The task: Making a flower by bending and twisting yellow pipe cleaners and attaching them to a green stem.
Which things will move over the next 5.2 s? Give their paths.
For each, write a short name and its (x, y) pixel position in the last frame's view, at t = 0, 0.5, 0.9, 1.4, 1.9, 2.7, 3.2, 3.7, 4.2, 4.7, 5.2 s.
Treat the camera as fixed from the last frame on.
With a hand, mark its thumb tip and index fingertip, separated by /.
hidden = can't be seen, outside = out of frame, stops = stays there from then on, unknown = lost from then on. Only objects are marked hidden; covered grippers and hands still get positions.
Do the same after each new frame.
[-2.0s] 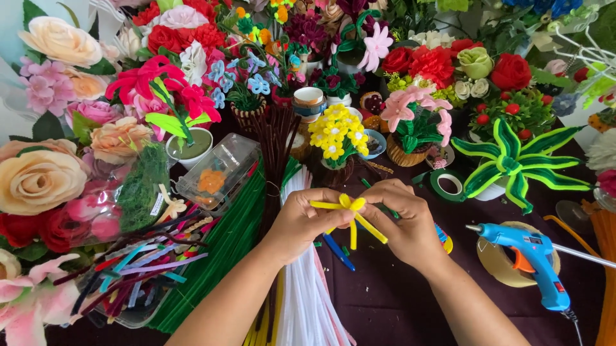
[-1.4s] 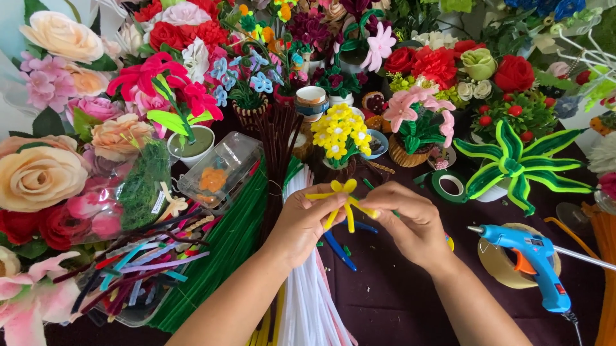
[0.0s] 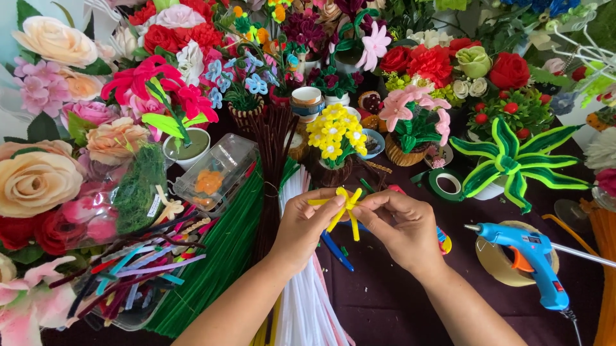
left hand: (344, 201)/(350, 193) (355, 212)/(358, 203) (355, 215)/(356, 206) (353, 214)/(353, 208) (348, 201)/(349, 195) (350, 206)/(352, 198) (355, 208)/(356, 202) (347, 205)/(349, 200) (353, 209)/(355, 202) (346, 202)/(346, 195) (345, 203)/(347, 197)
right hand: (353, 214)/(355, 210) (362, 201)/(356, 192) (362, 206)/(362, 215) (365, 200)/(364, 211) (354, 208)/(355, 202) (356, 203)/(359, 209) (356, 206)/(353, 212) (368, 202)/(356, 209) (364, 205)/(364, 209) (360, 198)/(358, 200) (362, 197)/(360, 205)

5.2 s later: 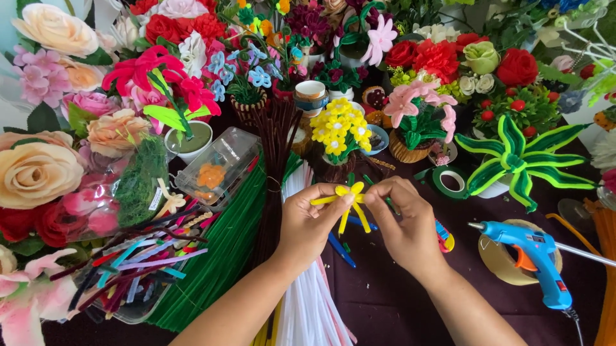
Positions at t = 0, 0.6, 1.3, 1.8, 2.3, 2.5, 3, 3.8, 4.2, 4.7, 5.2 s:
yellow pipe cleaner flower with green stem: (349, 196) (353, 198) (351, 199) (339, 185) (339, 187) (348, 197) (355, 201) (358, 198) (358, 198) (359, 201) (363, 202)
left hand: (350, 200)/(352, 193) (356, 202)/(356, 196) (353, 205)/(347, 202) (340, 189)/(335, 191) (344, 187)/(339, 191) (351, 197)/(346, 199) (357, 199)/(359, 199) (363, 204)/(361, 197) (360, 202)/(360, 193) (360, 206)/(359, 198) (364, 210)/(362, 200)
right hand: (367, 193)/(365, 202) (369, 193)/(363, 203) (382, 185)/(364, 185) (357, 205)/(358, 199) (373, 195)/(366, 177) (374, 203)/(360, 196) (368, 215)/(366, 210) (359, 208)/(362, 209) (363, 208)/(364, 207) (359, 206)/(361, 204) (364, 205)/(364, 204)

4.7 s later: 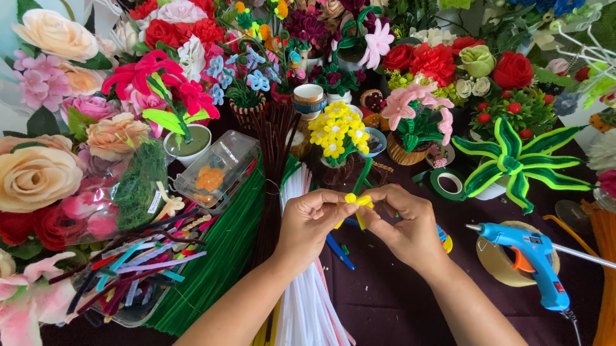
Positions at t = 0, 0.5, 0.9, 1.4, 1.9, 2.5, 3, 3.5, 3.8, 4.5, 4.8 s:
yellow pipe cleaner flower with green stem: (357, 203) (360, 203) (353, 199) (361, 203) (347, 196) (359, 211) (357, 204) (355, 207) (353, 205) (344, 197) (339, 191)
left hand: (358, 208)/(357, 200) (362, 211)/(360, 202) (353, 203)/(355, 197) (357, 210)/(354, 206) (347, 201)/(348, 196) (357, 213)/(361, 209) (359, 210)/(353, 206) (355, 210)/(355, 207) (354, 209)/(353, 205) (346, 200)/(345, 196) (344, 194)/(342, 194)
right hand: (357, 208)/(358, 205) (362, 206)/(362, 205) (361, 200)/(361, 202) (366, 205)/(363, 216) (365, 198)/(359, 192) (372, 215)/(365, 222) (363, 208)/(363, 214) (365, 204)/(367, 211) (366, 199)/(357, 205) (363, 209)/(354, 191) (335, 221)/(343, 206)

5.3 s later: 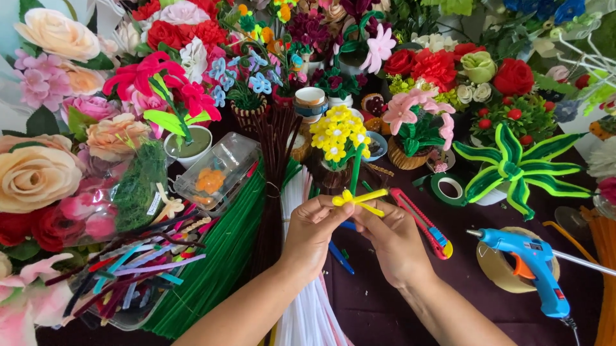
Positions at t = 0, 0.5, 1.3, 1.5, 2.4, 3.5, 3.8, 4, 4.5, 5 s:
yellow pipe cleaner flower with green stem: (348, 200) (341, 193) (345, 196) (350, 205) (356, 210) (360, 207) (355, 206) (357, 209) (361, 212) (352, 208)
left hand: (347, 209)/(344, 206) (341, 194)/(339, 194) (347, 199)/(345, 196) (354, 207)/(352, 205) (357, 219)/(361, 208) (361, 218)/(359, 211) (354, 210)/(356, 211) (358, 215)/(359, 214) (359, 218)/(359, 216) (355, 211)/(357, 210)
right hand: (355, 209)/(348, 214) (362, 201)/(349, 204) (386, 198)/(366, 189) (382, 208)/(364, 202) (366, 223)/(366, 218) (359, 218)/(361, 210) (363, 210)/(359, 205) (367, 212)/(362, 212) (366, 214)/(365, 219) (367, 209)/(362, 207)

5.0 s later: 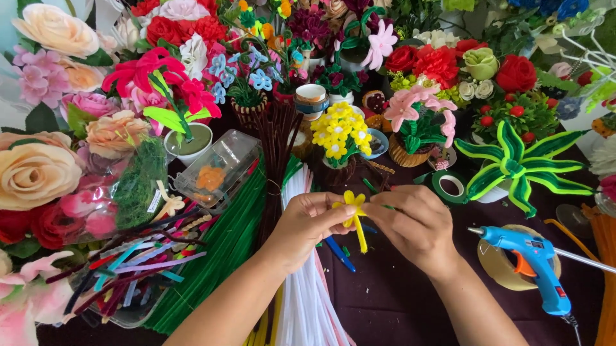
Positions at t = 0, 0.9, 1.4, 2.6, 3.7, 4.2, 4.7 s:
left hand: (355, 209)/(357, 208) (359, 215)/(356, 212) (354, 205)/(352, 203) (348, 204)/(348, 198) (357, 213)/(357, 211) (360, 212)/(359, 211) (349, 202)/(347, 202)
right hand: (367, 207)/(362, 205) (368, 212)/(367, 219) (367, 199)/(361, 203) (357, 209)/(356, 216) (364, 200)/(364, 206) (362, 201)/(361, 202) (370, 210)/(357, 201)

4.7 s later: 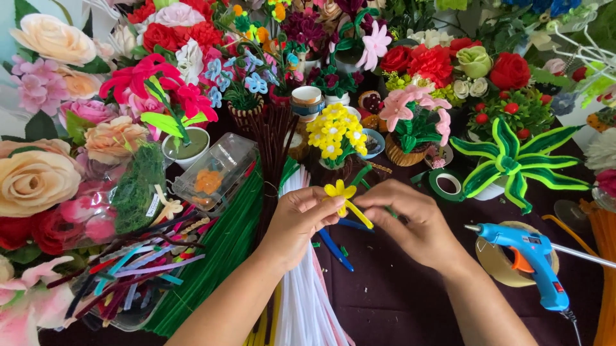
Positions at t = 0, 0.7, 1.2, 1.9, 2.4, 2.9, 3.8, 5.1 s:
left hand: (345, 201)/(343, 202) (353, 206)/(352, 210) (354, 205)/(354, 204) (355, 210)/(357, 200) (343, 198)/(348, 194) (335, 196)/(337, 190) (332, 189)/(335, 186) (347, 206)/(351, 201)
right hand: (365, 208)/(352, 200) (358, 225)/(352, 219) (358, 221)/(362, 213) (360, 221)/(361, 214) (353, 221)/(355, 214) (357, 209)/(353, 209) (366, 206)/(354, 200) (358, 211)/(360, 210)

